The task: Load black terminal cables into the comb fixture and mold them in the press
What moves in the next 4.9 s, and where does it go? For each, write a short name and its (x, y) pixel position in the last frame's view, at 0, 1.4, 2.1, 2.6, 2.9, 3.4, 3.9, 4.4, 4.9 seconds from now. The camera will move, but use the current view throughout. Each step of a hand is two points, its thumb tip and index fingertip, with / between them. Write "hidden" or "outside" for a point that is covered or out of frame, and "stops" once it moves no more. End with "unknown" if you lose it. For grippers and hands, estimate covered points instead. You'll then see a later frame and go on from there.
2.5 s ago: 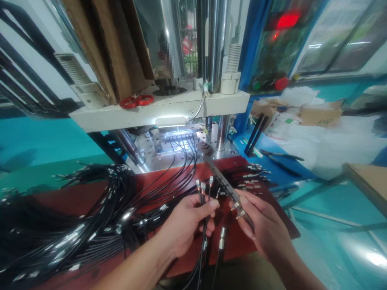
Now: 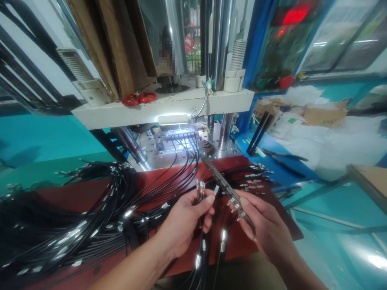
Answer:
metal comb fixture bar: (229, 191) (229, 193) (236, 193) stops
bunch of black terminal cables: (202, 235) (207, 237) (209, 233) (209, 235) (207, 235) (208, 237) (208, 236) stops
left hand: (216, 196)/(215, 197) (224, 194)/(220, 199) (218, 193)/(218, 194) (229, 193)/(222, 201) (229, 193)/(220, 198) (228, 192)/(220, 199) (216, 190)/(213, 190) (219, 191)/(213, 194) (221, 189)/(218, 194)
right hand: (240, 196)/(230, 192) (243, 198)/(231, 192) (250, 201)/(239, 194) (249, 202)/(238, 195) (247, 203)/(236, 195) (245, 205)/(238, 194) (249, 210)/(242, 199) (251, 206)/(241, 196) (249, 210)/(241, 194)

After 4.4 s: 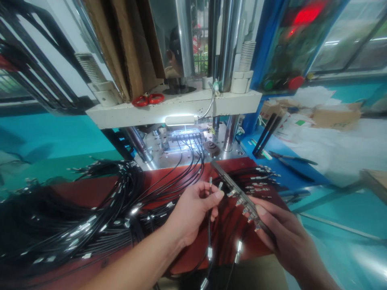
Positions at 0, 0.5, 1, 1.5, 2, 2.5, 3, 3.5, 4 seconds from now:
metal comb fixture bar: (241, 196) (240, 196) (240, 196) (240, 195) (239, 197) (240, 197) (238, 197) (239, 198) (227, 176)
bunch of black terminal cables: (215, 235) (215, 235) (216, 235) (219, 236) (221, 234) (222, 234) (222, 235) (223, 235) (215, 218)
left hand: (224, 192)/(219, 194) (227, 190)/(223, 195) (226, 191)/(221, 198) (221, 185)/(218, 191) (213, 189)/(212, 193) (222, 185)/(217, 193) (222, 185)/(218, 194) (219, 190)/(213, 199) (181, 148)/(176, 153)
right hand: (257, 209)/(246, 198) (255, 212)/(246, 196) (254, 209)/(245, 195) (255, 208)/(246, 196) (256, 207)/(243, 198) (256, 208)/(244, 196) (256, 207)/(243, 197) (253, 207)/(243, 197) (232, 186)/(227, 183)

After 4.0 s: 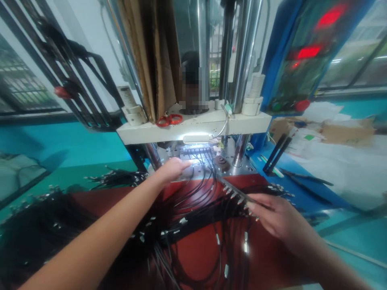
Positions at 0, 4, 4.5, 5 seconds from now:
metal comb fixture bar: (241, 194) (229, 193) hidden hidden
metal comb fixture bar: (196, 151) (196, 151) (182, 176) (182, 176)
bunch of black terminal cables: (230, 238) (224, 225) stops
bunch of black terminal cables: (200, 189) (140, 200) hidden hidden
left hand: (195, 163)/(190, 167) (125, 168)/(115, 178) (168, 177)/(174, 177) (171, 178)/(176, 179)
right hand: (246, 205)/(240, 201) (196, 172)/(201, 169) (186, 173)/(190, 172) (189, 171)/(190, 175)

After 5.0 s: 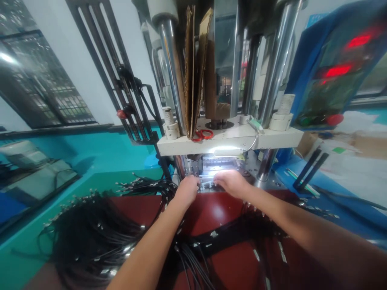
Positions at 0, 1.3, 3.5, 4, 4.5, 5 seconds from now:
metal comb fixture bar: hidden (266, 210) (218, 160) (220, 161) stops
bunch of black terminal cables: (261, 246) (261, 253) (226, 199) (224, 201) (224, 205) (226, 201)
left hand: (196, 188)/(200, 189) (231, 192)/(236, 191) (207, 162)/(205, 159) (207, 165)/(212, 160) (208, 166)/(212, 160) (209, 168)/(215, 160)
right hand: (215, 181)/(216, 185) (338, 248)/(326, 231) (233, 161)/(232, 163) (225, 178)/(226, 180) (224, 184)/(225, 189) (229, 176)/(229, 181)

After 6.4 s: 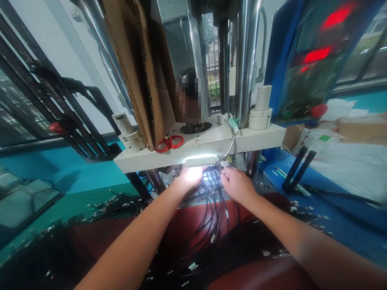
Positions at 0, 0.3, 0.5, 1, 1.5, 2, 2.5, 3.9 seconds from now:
bunch of black terminal cables: (213, 213) (213, 214) (214, 213) (213, 214) (213, 213) (214, 212) (214, 214) (213, 206)
right hand: (225, 176)/(222, 178) (225, 179)/(223, 180) (226, 180)/(224, 183) (221, 182)/(220, 190) (224, 177)/(219, 173) (225, 174)/(220, 170) (223, 176)/(221, 180) (219, 170)/(219, 165)

